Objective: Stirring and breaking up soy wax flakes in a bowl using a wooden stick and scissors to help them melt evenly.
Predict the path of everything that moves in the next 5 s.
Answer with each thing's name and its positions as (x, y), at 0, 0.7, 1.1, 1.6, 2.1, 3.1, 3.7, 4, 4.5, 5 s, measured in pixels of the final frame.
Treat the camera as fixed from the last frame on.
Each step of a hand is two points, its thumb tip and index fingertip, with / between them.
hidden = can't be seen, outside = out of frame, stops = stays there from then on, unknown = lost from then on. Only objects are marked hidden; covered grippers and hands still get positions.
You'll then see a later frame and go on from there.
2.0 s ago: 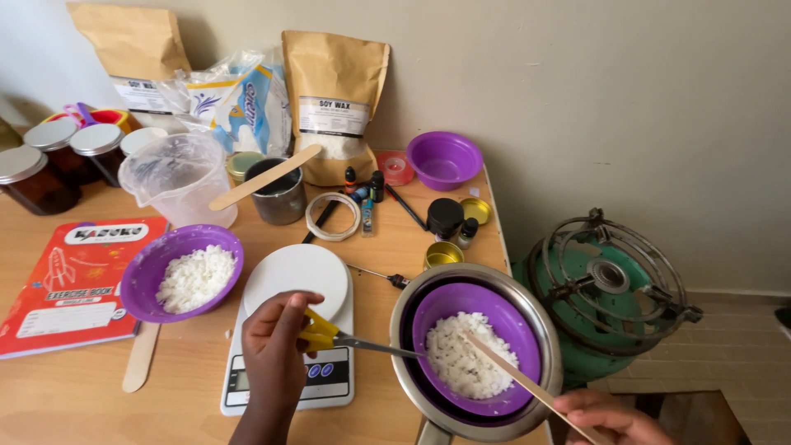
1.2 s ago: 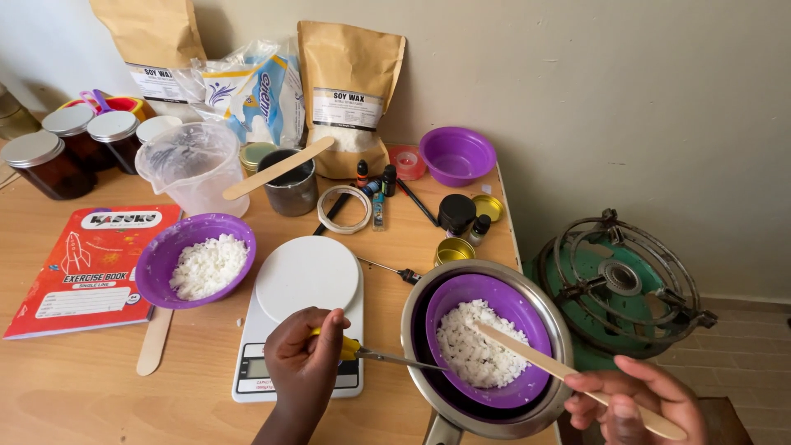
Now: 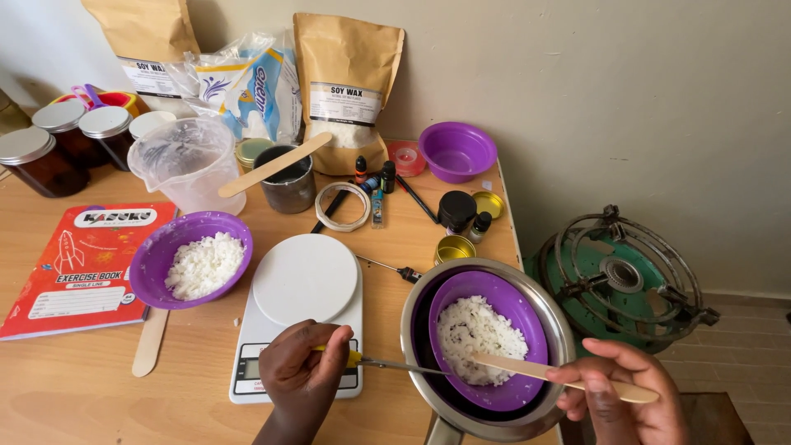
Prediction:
wooden stirring stick: (564, 376) (631, 383) (583, 383) (553, 361) (622, 380) (554, 385) (556, 355) (590, 370) (628, 366) (623, 373)
right hand: (593, 376)/(589, 349) (670, 380)/(659, 343) (592, 390)/(591, 353) (570, 363)/(570, 349) (665, 382)/(694, 315) (616, 398)/(577, 379) (606, 364)/(573, 355) (651, 383)/(611, 363) (707, 335)/(694, 310) (674, 379)/(666, 327)

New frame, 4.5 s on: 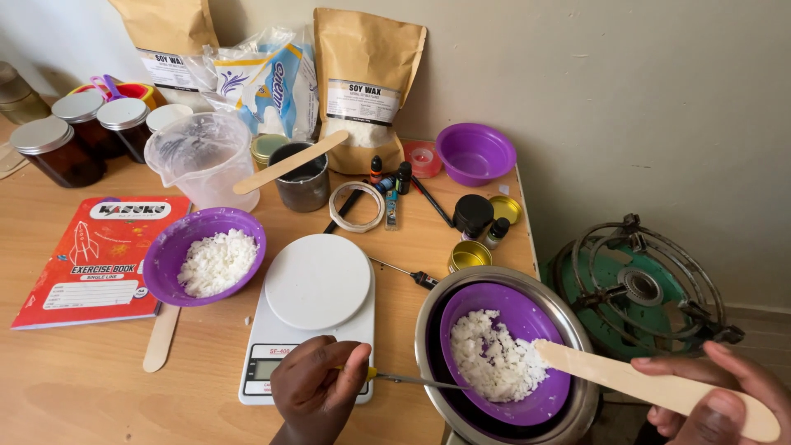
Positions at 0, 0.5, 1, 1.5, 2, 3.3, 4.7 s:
wooden stirring stick: (655, 389) (651, 396) (655, 417) (648, 425) (635, 427) (601, 384) (571, 359)
purple bowl of wax flakes: (506, 354) (504, 357) (508, 372) (512, 378) (510, 371) (510, 367) (512, 355)
left hand: (366, 344)/(362, 357) (365, 341)/(360, 356) (359, 345)/(359, 362) (372, 334)/(352, 370) stops
right hand: (746, 363)/(729, 334) (708, 408)/(700, 351) (733, 437)/(717, 384) outside/(701, 397) outside/(683, 406) (674, 404)/(670, 373) unknown

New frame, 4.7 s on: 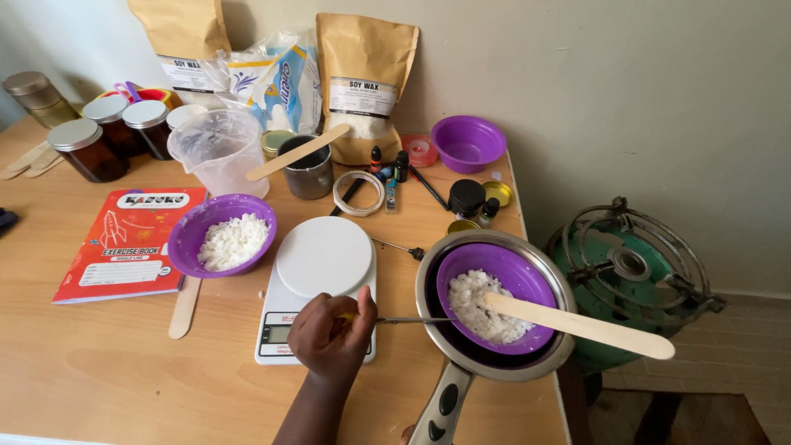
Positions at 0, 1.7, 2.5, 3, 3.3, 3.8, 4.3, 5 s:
yellow-handled scissors: (378, 320) (369, 289) stops
small open gold tin: (463, 226) (463, 226) (443, 217) (431, 212) (415, 190) stops
purple bowl of wax flakes: (497, 298) (483, 278) (481, 265) (479, 258) (479, 259) (488, 276) (483, 268) (477, 266)
left hand: (364, 287)/(355, 318) (360, 255)/(349, 281) stops

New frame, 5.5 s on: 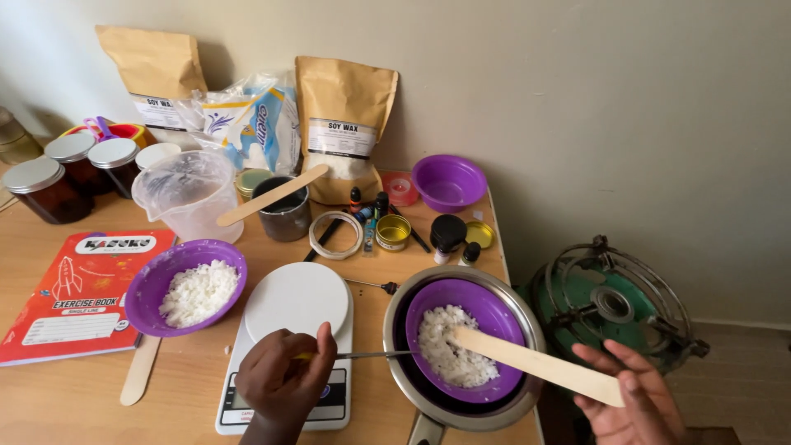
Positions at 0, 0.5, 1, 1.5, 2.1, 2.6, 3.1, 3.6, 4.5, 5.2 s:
wooden stirring stick: (541, 366) (545, 371) (548, 369) (534, 371) (586, 363) (547, 361) (528, 348) (547, 341) (524, 368) (530, 368)
right hand: (629, 379)/(604, 346) (567, 378)/(574, 343) (562, 368)/(546, 358) (563, 366)/(541, 360) (618, 332)/(595, 345) (569, 326)/(558, 343) (559, 331)/(543, 336) (578, 340)/(570, 334) (544, 377)/(570, 354) (548, 369)/(560, 361)

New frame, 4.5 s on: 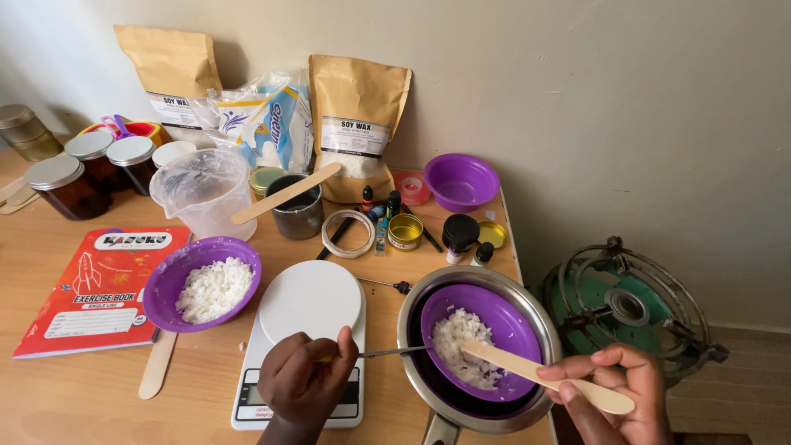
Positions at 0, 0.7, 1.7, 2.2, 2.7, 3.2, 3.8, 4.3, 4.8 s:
wooden stirring stick: (548, 377) (554, 377) (538, 360) (578, 360) (557, 358) (572, 352) (558, 361) (537, 370) (540, 364)
right hand: (569, 387)/(596, 364) (573, 380)/(586, 371) (561, 371)/(567, 371) (607, 371)/(599, 340) (591, 365)/(575, 350) (614, 362)/(595, 344) (597, 370)/(578, 354) (571, 375)/(547, 364) (582, 371)/(563, 354)

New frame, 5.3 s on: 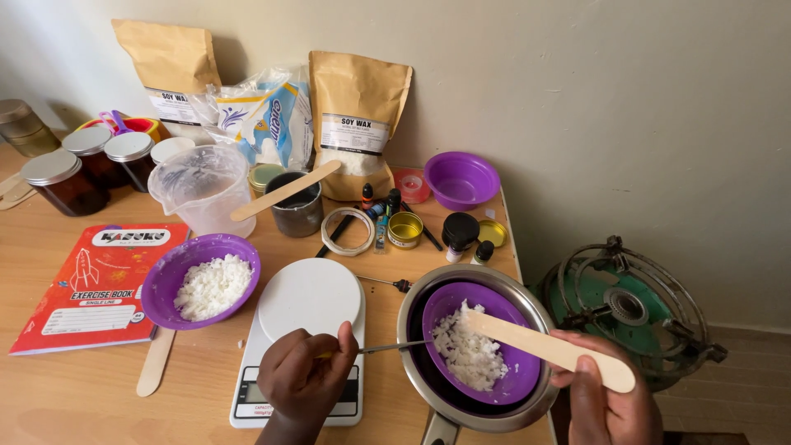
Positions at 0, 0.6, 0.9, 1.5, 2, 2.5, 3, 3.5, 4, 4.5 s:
wooden stirring stick: (549, 349) (554, 355) (535, 361) (567, 357) (557, 360) (558, 353) (578, 375) (606, 356) (581, 352) (585, 377)
right hand: (582, 357)/(557, 339) (583, 364)/(559, 356) (570, 370)/(548, 355) (602, 358)/(583, 346) (612, 361)/(591, 348) (586, 366)/(558, 350) (624, 365)/(599, 370) (639, 361)/(622, 353) (617, 366)/(599, 354) (613, 389)/(591, 377)

